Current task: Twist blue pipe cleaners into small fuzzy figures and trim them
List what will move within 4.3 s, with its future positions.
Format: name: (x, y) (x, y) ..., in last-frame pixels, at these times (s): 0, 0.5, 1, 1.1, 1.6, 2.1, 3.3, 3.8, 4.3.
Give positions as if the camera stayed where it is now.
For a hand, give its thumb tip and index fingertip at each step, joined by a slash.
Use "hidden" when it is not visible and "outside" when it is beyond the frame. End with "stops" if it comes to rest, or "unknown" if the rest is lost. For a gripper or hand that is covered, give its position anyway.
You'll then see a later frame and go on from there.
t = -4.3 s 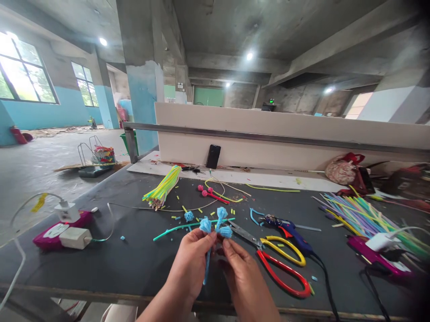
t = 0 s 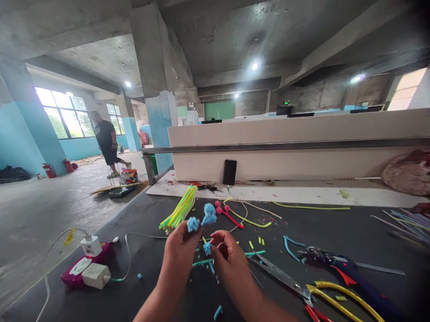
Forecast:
blue three-bud pipe cleaner sprig: (202, 222) (205, 211) (206, 204) stops
blue bud with short yellow-green stem: (208, 249) (208, 249) (208, 249) (208, 249) (208, 249) (208, 249) (206, 223) (211, 232) (215, 236)
right hand: (212, 246)/(210, 239) (221, 251)/(217, 242) (220, 259)/(212, 245) (220, 258)/(212, 245) (225, 242)/(221, 234) (244, 248)/(236, 235) (263, 269)/(254, 259) (210, 243)/(215, 245) (216, 241)/(220, 251)

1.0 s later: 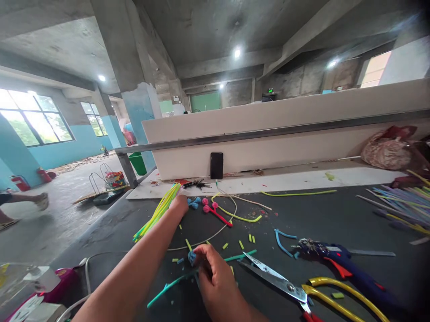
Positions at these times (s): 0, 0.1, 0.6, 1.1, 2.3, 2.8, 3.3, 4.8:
blue bud with short yellow-green stem: (193, 258) (193, 258) (193, 258) (193, 258) (186, 230) (191, 242) (196, 247) (196, 247)
left hand: (192, 199)/(189, 195) (195, 202)/(192, 197) (157, 199)/(155, 195) (190, 248)/(192, 242) (182, 233)/(188, 226) (185, 247)/(186, 236) (191, 237)/(200, 238) (189, 252)/(198, 239)
right hand: (203, 270)/(194, 256) (203, 270)/(194, 255) (208, 250)/(203, 241) (230, 254)/(221, 240) (253, 275)/(243, 264) (188, 256)/(195, 258) (194, 255)/(201, 264) (198, 251)/(204, 259)

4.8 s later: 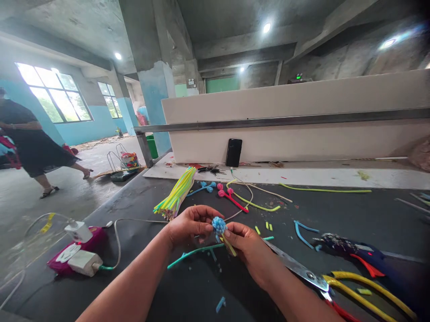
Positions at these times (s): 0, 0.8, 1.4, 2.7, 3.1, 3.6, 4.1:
blue bud with short yellow-green stem: (219, 225) (208, 198) (201, 205) stops
long yellow pipe cleaner: hidden hidden hidden hidden hidden (157, 253) (199, 257)
left hand: (214, 229)/(220, 219) (210, 195)/(210, 194) unknown
right hand: (223, 229)/(226, 237) (233, 222)/(236, 214) (233, 227)/(235, 214) (221, 235)/(217, 217) (168, 225)/(163, 212) (159, 217)/(160, 208) (201, 285)/(185, 254)

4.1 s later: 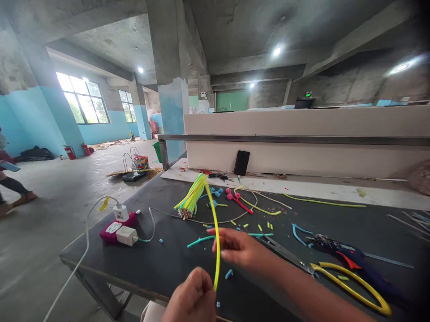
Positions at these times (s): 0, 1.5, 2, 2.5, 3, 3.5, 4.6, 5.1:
blue three-bud pipe cleaner sprig: (216, 192) (216, 192) (216, 192) (218, 192) (273, 228) (290, 249) (303, 250) (291, 256)
long yellow pipe cleaner: (217, 234) (332, 233) (303, 239) (293, 247) (300, 264) (308, 256) stops
left hand: (219, 288)/(212, 292) (288, 279)/(295, 281) (237, 196)/(236, 198) (227, 185)/(224, 182) (289, 238)/(284, 246) (309, 260)/(302, 271) (308, 296)/(308, 298) (288, 252)/(285, 240)

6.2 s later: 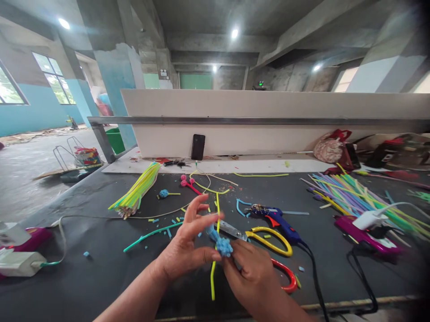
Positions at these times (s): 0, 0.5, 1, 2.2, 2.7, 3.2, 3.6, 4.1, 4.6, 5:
blue three-bud pipe cleaner sprig: (220, 241) (212, 253) (187, 237) (163, 227) (168, 229) (174, 235) (170, 238) (160, 245) (165, 248) (165, 250)
scissors with red and yellow handles: (245, 237) (245, 237) (245, 237) (242, 215) (214, 251) (213, 257) (211, 262) (211, 253) stops
left hand: (220, 262)/(216, 216) (220, 266)/(213, 226) (192, 243)/(197, 238) (166, 237)/(172, 233) (171, 242)/(177, 239) (180, 255)/(183, 255) (178, 252)/(183, 252) (183, 241)/(171, 223) (191, 244)/(179, 230) (191, 246)/(179, 236)
right hand: (228, 252)/(227, 267) (215, 263)/(214, 275) (219, 255)/(210, 250) (260, 238)/(242, 233) (218, 274)/(214, 250) unknown

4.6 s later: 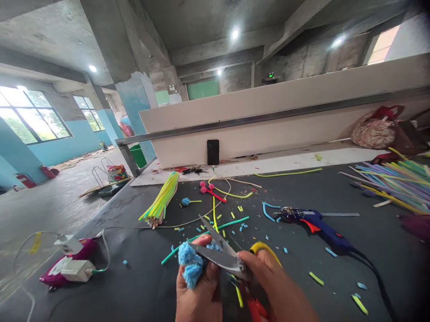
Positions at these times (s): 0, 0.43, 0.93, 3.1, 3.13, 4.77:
blue three-bud pipe cleaner sprig: (193, 259) (194, 262) (195, 264) (216, 295) (216, 295) (219, 299)
scissors with red and yellow handles: (242, 267) (241, 267) (244, 269) (245, 275) (245, 275) hidden
left hand: (220, 256)/(205, 241) (219, 258)/(206, 246) (216, 257)/(202, 245) (214, 278)/(213, 260) (213, 278)/(213, 259) (215, 275)/(204, 259)
right hand: (258, 303)/(233, 257) (256, 301)/(235, 261) (251, 290)/(236, 261) (264, 292)/(239, 262) (265, 293)/(239, 263) unknown

